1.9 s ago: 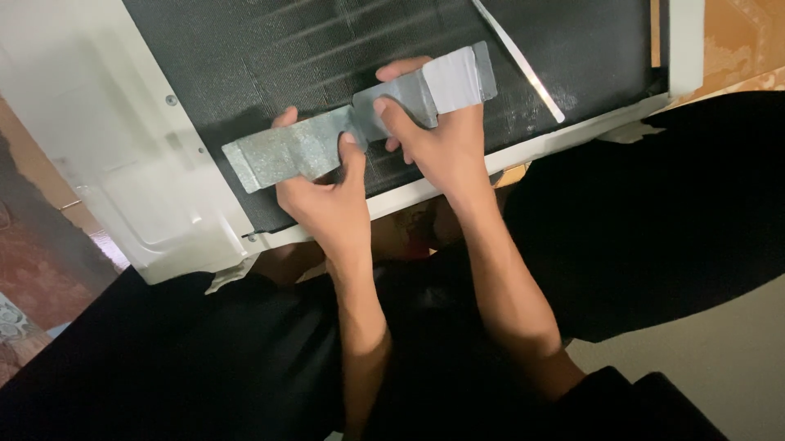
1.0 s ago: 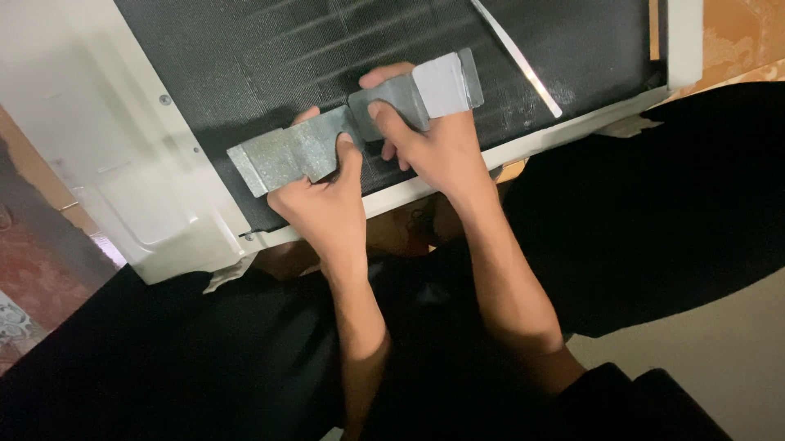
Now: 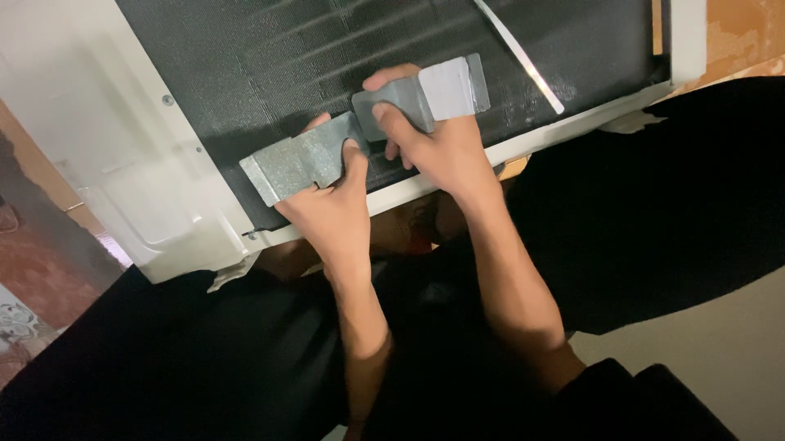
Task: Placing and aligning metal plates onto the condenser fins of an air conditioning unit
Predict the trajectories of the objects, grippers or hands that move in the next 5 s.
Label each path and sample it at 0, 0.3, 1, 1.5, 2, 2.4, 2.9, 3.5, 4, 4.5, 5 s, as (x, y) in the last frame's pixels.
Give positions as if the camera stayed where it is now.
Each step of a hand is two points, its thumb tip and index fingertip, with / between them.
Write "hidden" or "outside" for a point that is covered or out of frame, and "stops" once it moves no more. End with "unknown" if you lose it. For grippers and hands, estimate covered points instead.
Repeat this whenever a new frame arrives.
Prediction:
bare galvanized metal plate: (303, 159) (302, 159) (304, 153) (306, 155) (306, 154) (313, 158) (319, 162) (325, 159) (324, 162) (292, 145) outside
metal plate with white tape: (421, 97) (419, 97) (422, 111) (421, 124) (418, 127) (419, 129) (419, 130) (423, 126) (441, 112) (454, 93) outside
left hand: (347, 151)/(328, 122) (350, 150)/(328, 122) (353, 145)/(330, 118) (352, 146)/(335, 114) (350, 144)/(341, 116) (355, 150)/(349, 126) (361, 154)/(357, 128) (364, 156)/(360, 133) (367, 151)/(356, 139) (331, 128)/(311, 145) outside
right hand: (383, 115)/(372, 86) (386, 116)/(374, 90) (390, 128)/(378, 100) (392, 133)/(382, 109) (394, 137)/(378, 117) (396, 141)/(378, 116) (395, 142)/(379, 123) (398, 142)/(384, 122) (413, 117)/(401, 95) (424, 91)/(421, 60) outside

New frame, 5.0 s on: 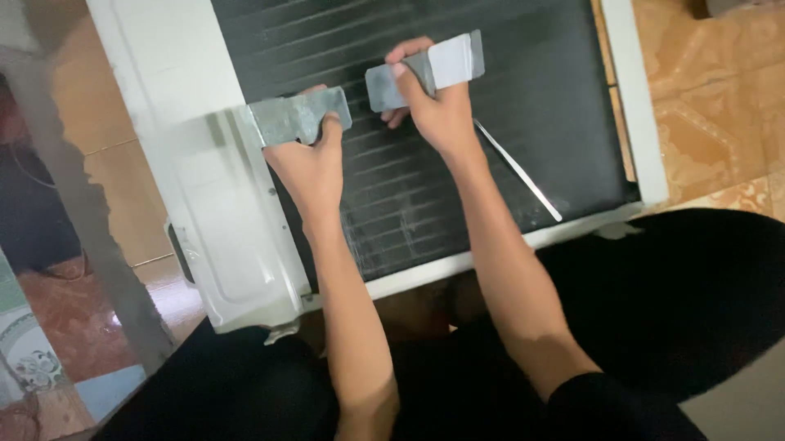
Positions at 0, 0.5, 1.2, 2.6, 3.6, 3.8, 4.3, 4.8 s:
bare galvanized metal plate: (294, 119) (300, 118) (307, 121) (305, 115) (307, 115) (310, 114) (331, 125) (339, 133)
metal plate with white tape: (426, 71) (410, 80) (403, 83) (403, 76) (403, 85) (409, 82) (423, 86) (430, 106)
left hand: (327, 123)/(319, 96) (337, 121)/(314, 93) (342, 123)/(320, 95) (343, 122)/(321, 89) (348, 121)/(331, 93) (356, 123)/(337, 94) (364, 131)/(343, 102) (377, 133)/(360, 106)
right hand: (395, 76)/(391, 60) (386, 85)/(388, 71) (377, 87)/(378, 70) (380, 84)/(379, 66) (380, 93)/(376, 83) (394, 98)/(387, 81) (412, 104)/(407, 90) (417, 118)/(412, 108)

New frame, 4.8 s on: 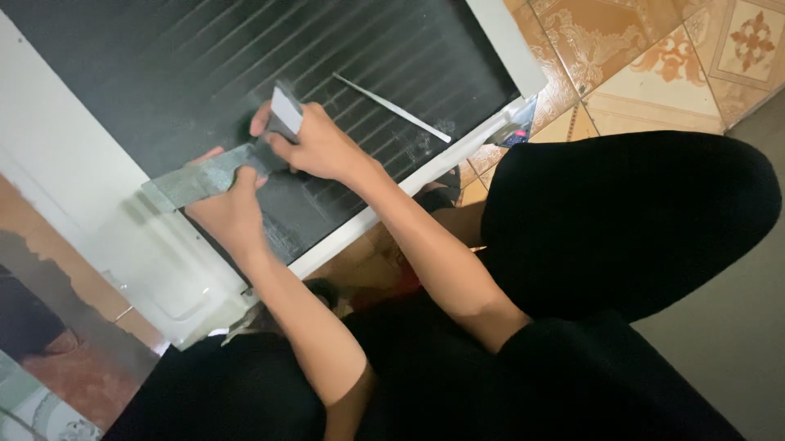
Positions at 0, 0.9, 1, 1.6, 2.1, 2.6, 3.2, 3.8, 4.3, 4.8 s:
bare galvanized metal plate: (205, 178) (214, 216) (221, 218) (155, 250) (131, 262) (164, 240) (162, 250) (170, 250) stops
metal plate with white tape: (281, 120) (279, 166) (275, 171) (282, 150) (281, 145) (285, 139) (302, 149) stops
left hand: (245, 163)/(217, 143) (241, 213)/(221, 195) (242, 218)/(224, 199) (181, 241)/(153, 230) (147, 245)/(106, 234) (198, 217)/(159, 206) (197, 216)/(153, 218) (203, 215)/(160, 219) (204, 212)/(161, 216) (201, 213)/(159, 212)
right hand: (274, 136)/(263, 129) (268, 183)/(250, 184) (269, 187)/(251, 186) (259, 165)/(251, 151) (261, 153)/(249, 133) (258, 137)/(255, 131) (271, 153)/(269, 147) (270, 154)/(271, 149) stops

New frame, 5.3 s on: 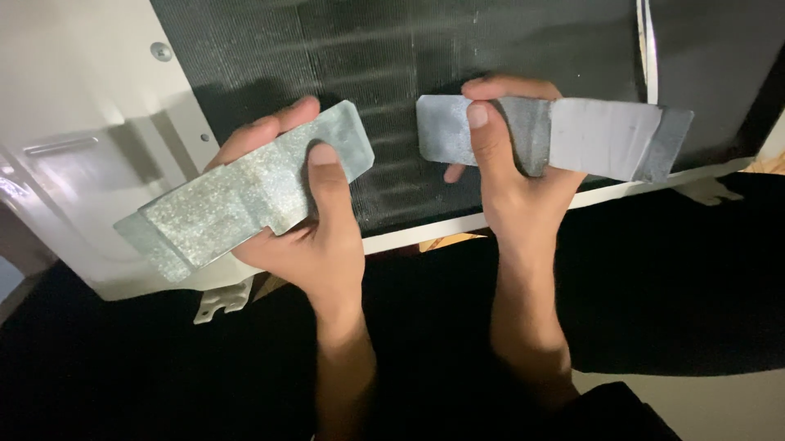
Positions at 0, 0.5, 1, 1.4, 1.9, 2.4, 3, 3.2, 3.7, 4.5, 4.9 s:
bare galvanized metal plate: (249, 192) (250, 195) (253, 194) (255, 194) (259, 192) (260, 190) (227, 227) (243, 221) stops
metal plate with white tape: (549, 136) (548, 135) (542, 134) (542, 128) (542, 123) (605, 146) (502, 169) (477, 179) (471, 181) (463, 187) (461, 187)
left hand: (318, 150)/(263, 129) (323, 157)/(263, 136) (324, 153)/(265, 132) (327, 154)/(269, 134) (330, 154)/(274, 132) (323, 160)/(272, 137) (309, 183)/(270, 166) (319, 189)/(283, 173) stops
right hand: (473, 111)/(480, 94) (478, 109)/(484, 93) (467, 108)/(476, 93) (475, 105)/(478, 89) (470, 101)/(477, 85) (574, 116)/(584, 94) (467, 172)/(488, 138) (443, 175)/(462, 150) (436, 174)/(445, 154) (426, 180)/(437, 162) (422, 180)/(431, 161)

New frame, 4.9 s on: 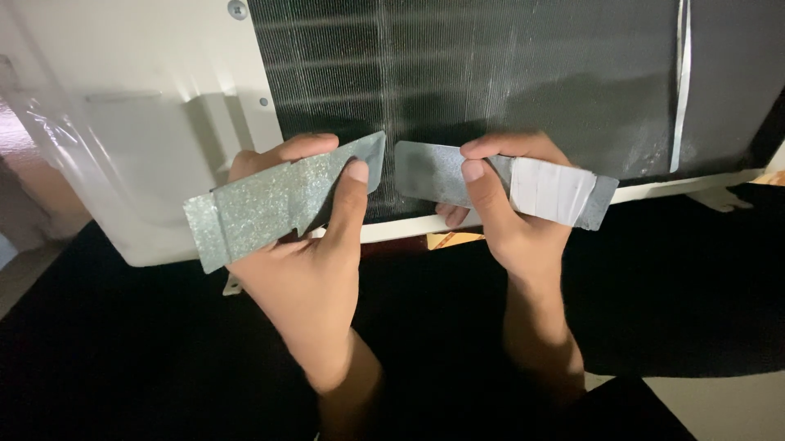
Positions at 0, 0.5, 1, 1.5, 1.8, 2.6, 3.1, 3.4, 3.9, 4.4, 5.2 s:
bare galvanized metal plate: (286, 200) (287, 200) (281, 201) (284, 199) (284, 195) (287, 198) (319, 186) (339, 178) (339, 174) (332, 174) (329, 175)
metal plate with white tape: (505, 183) (504, 180) (498, 181) (501, 192) (502, 192) (502, 200) (589, 164) (584, 171) (563, 164) (583, 164) (593, 165)
left hand: (366, 166)/(330, 152) (370, 167)/(335, 151) (368, 168)/(330, 153) (365, 165)/(330, 150) (369, 163)/(331, 148) (368, 170)/(336, 150) (387, 163)/(352, 148) (400, 155)/(370, 142) (399, 151)/(368, 139) (385, 152)/(355, 138) (385, 149)/(357, 137)
right hand: (465, 172)/(476, 153) (462, 167)/(472, 151) (453, 173)/(460, 154) (459, 179)/(464, 167) (456, 183)/(463, 169) (458, 188)/(467, 173) (560, 140)/(589, 126) (545, 149)/(580, 141) (524, 143)/(551, 136) (552, 144)/(568, 136) (561, 145)/(581, 132)

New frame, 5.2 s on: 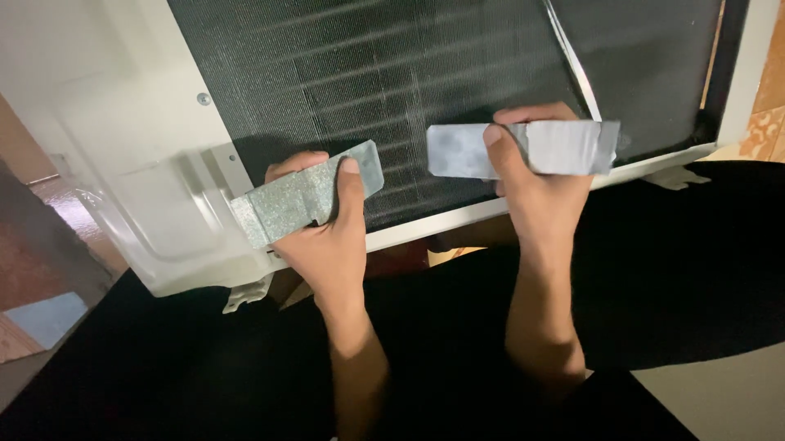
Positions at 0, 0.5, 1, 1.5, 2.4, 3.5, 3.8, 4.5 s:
metal plate with white tape: (522, 149) (549, 153) (564, 151) (575, 148) (587, 141) (605, 142) (625, 147) (624, 146)
right hand: (492, 139)/(507, 125) (510, 140)/(528, 118) (524, 135)/(550, 98) (534, 138)/(553, 101) (548, 135)/(564, 101) (567, 132)/(584, 98) (585, 134)/(610, 102) (590, 134)/(606, 103)

